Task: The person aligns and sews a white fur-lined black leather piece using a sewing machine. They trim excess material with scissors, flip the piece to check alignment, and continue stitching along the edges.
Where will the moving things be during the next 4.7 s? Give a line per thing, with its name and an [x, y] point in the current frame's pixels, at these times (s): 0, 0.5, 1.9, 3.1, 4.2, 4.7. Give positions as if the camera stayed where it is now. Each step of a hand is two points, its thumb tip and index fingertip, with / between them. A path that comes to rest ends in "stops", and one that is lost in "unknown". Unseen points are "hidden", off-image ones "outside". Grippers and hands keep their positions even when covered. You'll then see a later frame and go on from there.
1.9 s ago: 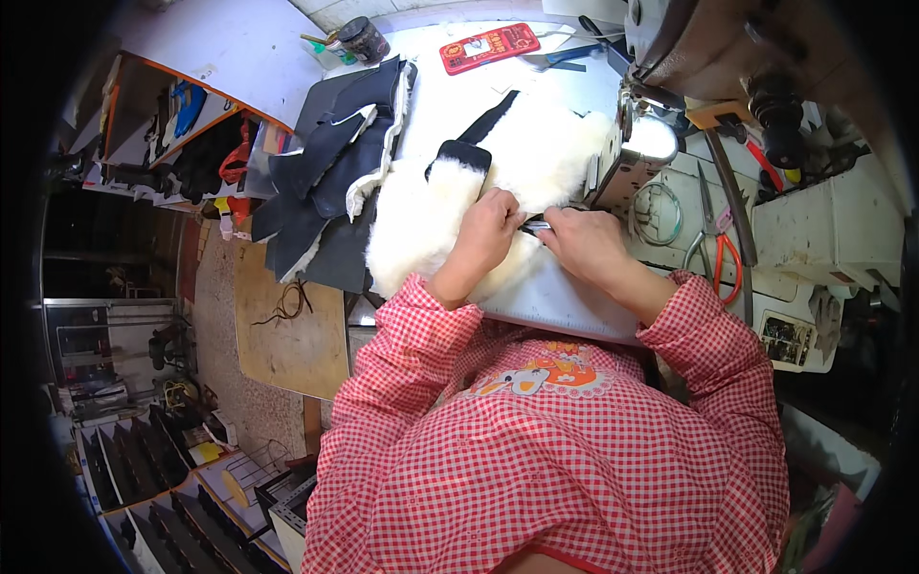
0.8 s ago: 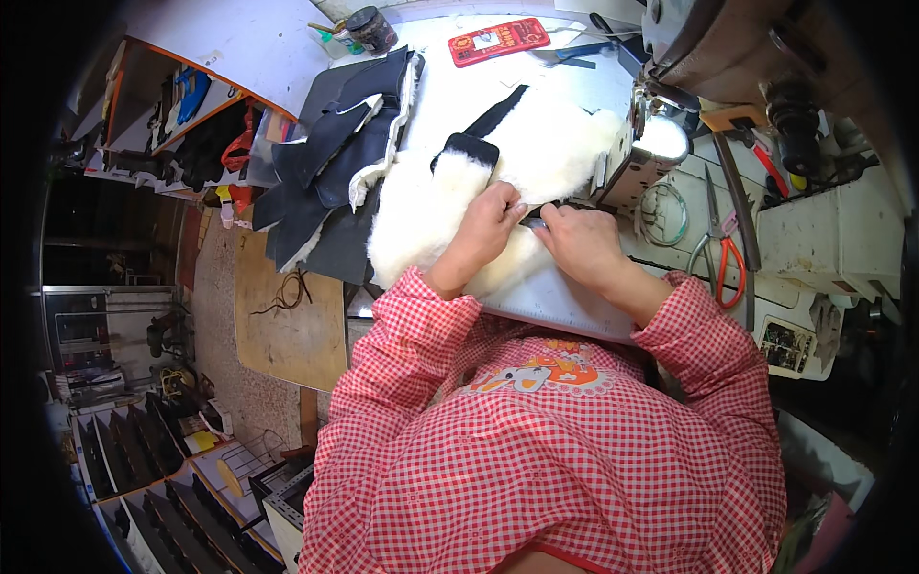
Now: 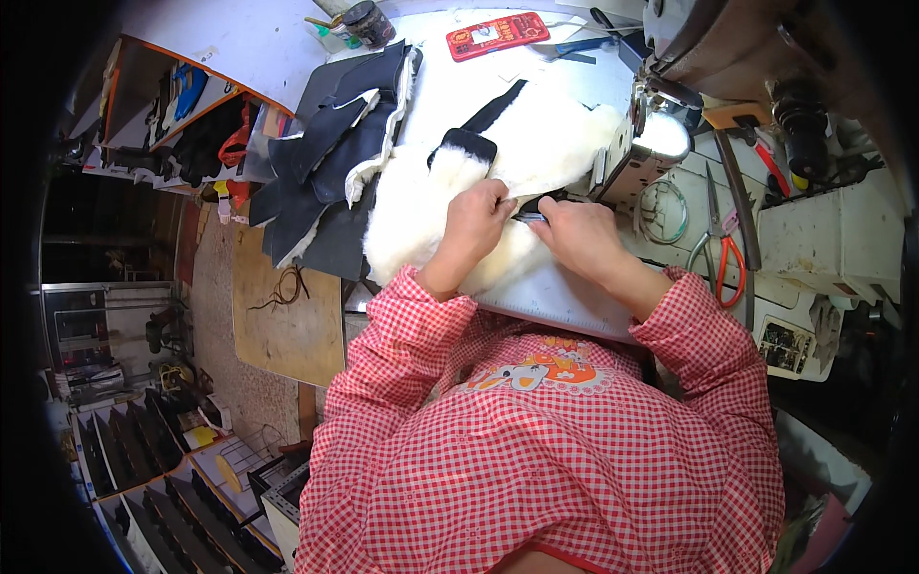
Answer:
left hand: [513, 204]/[502, 203] [512, 207]/[503, 202] [511, 200]/[500, 199] [507, 201]/[501, 197] [503, 200]/[497, 192] [483, 198]/[489, 187]

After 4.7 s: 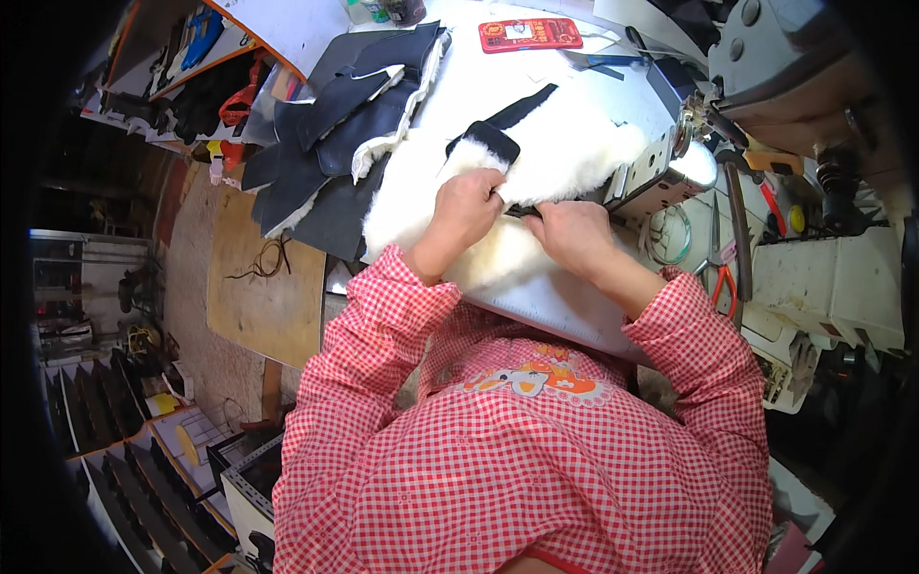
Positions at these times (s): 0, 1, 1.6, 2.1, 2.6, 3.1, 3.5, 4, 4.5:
left hand: [494, 194]/[501, 184] [493, 188]/[500, 182] [484, 187]/[496, 181] [483, 180]/[493, 172] [483, 180]/[494, 172] [483, 178]/[492, 169] stops
right hand: [527, 222]/[542, 223] [515, 221]/[532, 218] [512, 220]/[528, 215] [514, 220]/[531, 213] [509, 217]/[524, 210] [516, 219]/[532, 212] [510, 218]/[524, 213] stops

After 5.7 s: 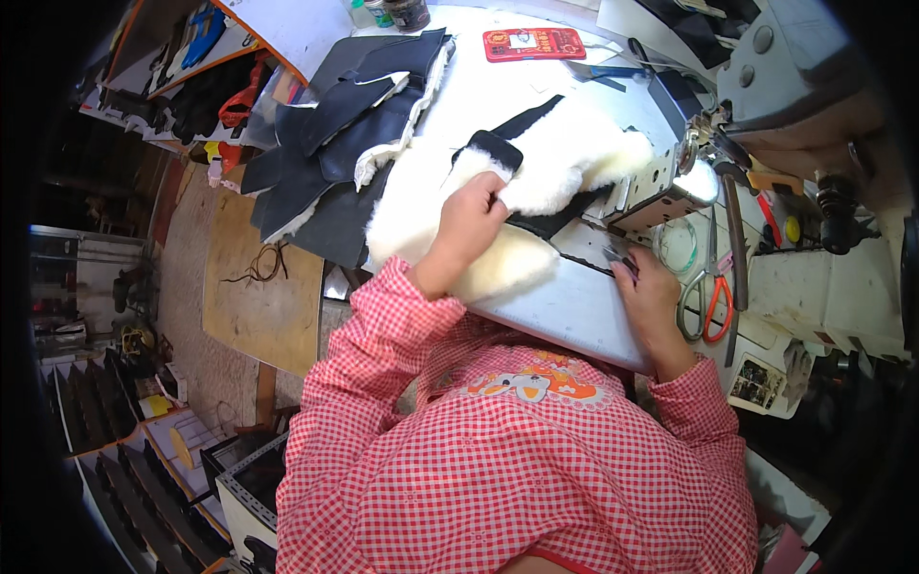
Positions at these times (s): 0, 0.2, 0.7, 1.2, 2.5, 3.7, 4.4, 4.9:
black leather boot upper with white fur lining: [503, 189] [498, 195] [495, 175] [519, 234] [484, 244] [450, 216] stops
pink-handled thread snips: [623, 264] [633, 262] hidden hidden [659, 281] [498, 286] stops
left hand: [506, 204]/[503, 192] [530, 265]/[538, 223] [492, 230]/[497, 204] [474, 239]/[480, 221] [426, 233]/[419, 209] [446, 261]/[448, 249] stops
right hand: [615, 264]/[627, 252] [631, 270]/[644, 249] [549, 213]/[540, 196] [515, 258]/[507, 235] [586, 324]/[606, 300] [491, 269]/[498, 284] [482, 264]/[488, 278] [484, 265]/[490, 280]

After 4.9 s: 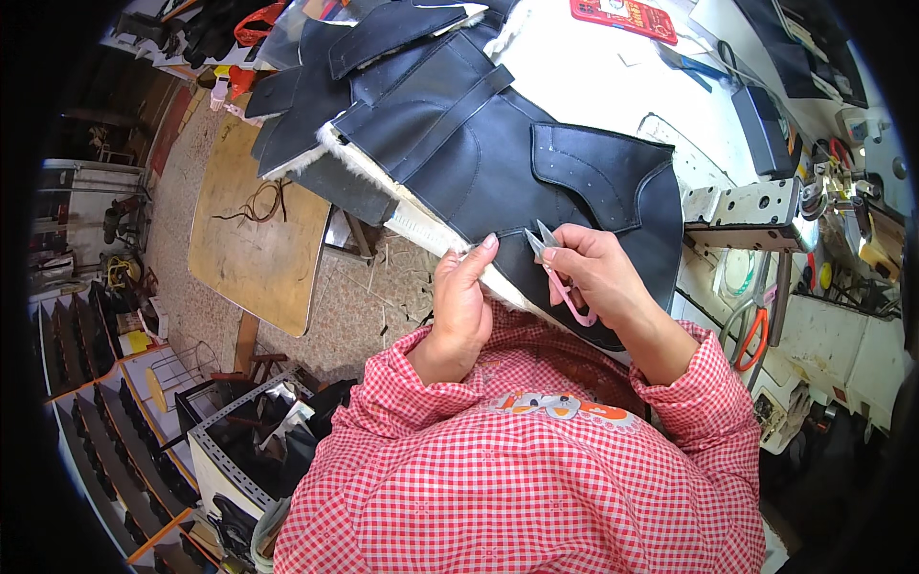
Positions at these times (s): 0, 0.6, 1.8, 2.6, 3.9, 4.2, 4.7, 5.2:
pink-handled thread snips: [559, 274] [558, 273] [532, 271] [526, 258] [534, 269] [538, 249] [547, 258] [542, 265]
left hand: [485, 237]/[493, 225] [486, 236]/[493, 224] [465, 240]/[488, 232] stops
right hand: [542, 248]/[545, 268] [542, 248]/[545, 263] [518, 250]/[536, 272] [514, 232]/[526, 256] [518, 244]/[527, 263] [525, 225]/[532, 246] [533, 235]/[540, 252] [527, 236]/[533, 250]

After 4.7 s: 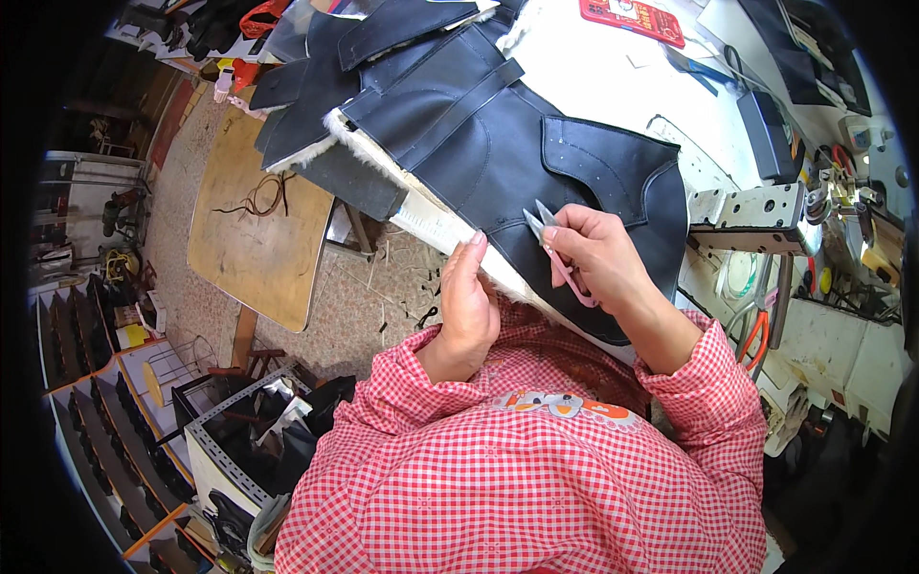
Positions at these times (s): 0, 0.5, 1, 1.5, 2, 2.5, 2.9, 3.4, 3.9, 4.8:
pink-handled thread snips: [556, 255] [550, 263] [562, 247] [564, 263] [571, 265] [568, 263] [575, 262] [578, 272] [588, 265] [580, 266]
left hand: [470, 238]/[491, 224] [471, 237]/[492, 225] [470, 237]/[490, 223] [467, 238]/[488, 222] [468, 238]/[485, 221] [467, 236]/[485, 223] [465, 235]/[481, 219] [464, 237]/[477, 218] [520, 229]/[523, 208] [513, 213]/[508, 208]
right hand: [541, 232]/[547, 250] [535, 234]/[540, 248] [548, 222]/[549, 239] [552, 233]/[554, 248] [560, 235]/[561, 254] [558, 235]/[559, 253] [565, 237]/[566, 252] [569, 246]/[570, 260] [586, 238]/[579, 253] [578, 244]/[570, 257]

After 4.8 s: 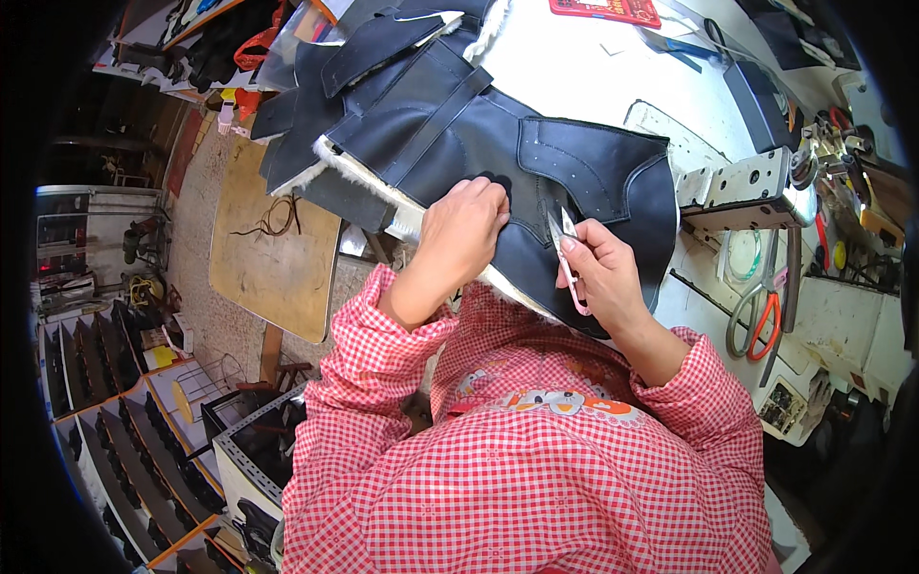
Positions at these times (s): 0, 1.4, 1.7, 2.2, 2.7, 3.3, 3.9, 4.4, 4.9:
left hand: [500, 214]/[495, 211] [436, 294]/[431, 286] [459, 242]/[453, 238] [472, 242]/[476, 235] [415, 254]/[411, 243] [469, 234]/[463, 230] [436, 232]/[433, 232] [483, 241]/[482, 236] [462, 216]/[455, 211]

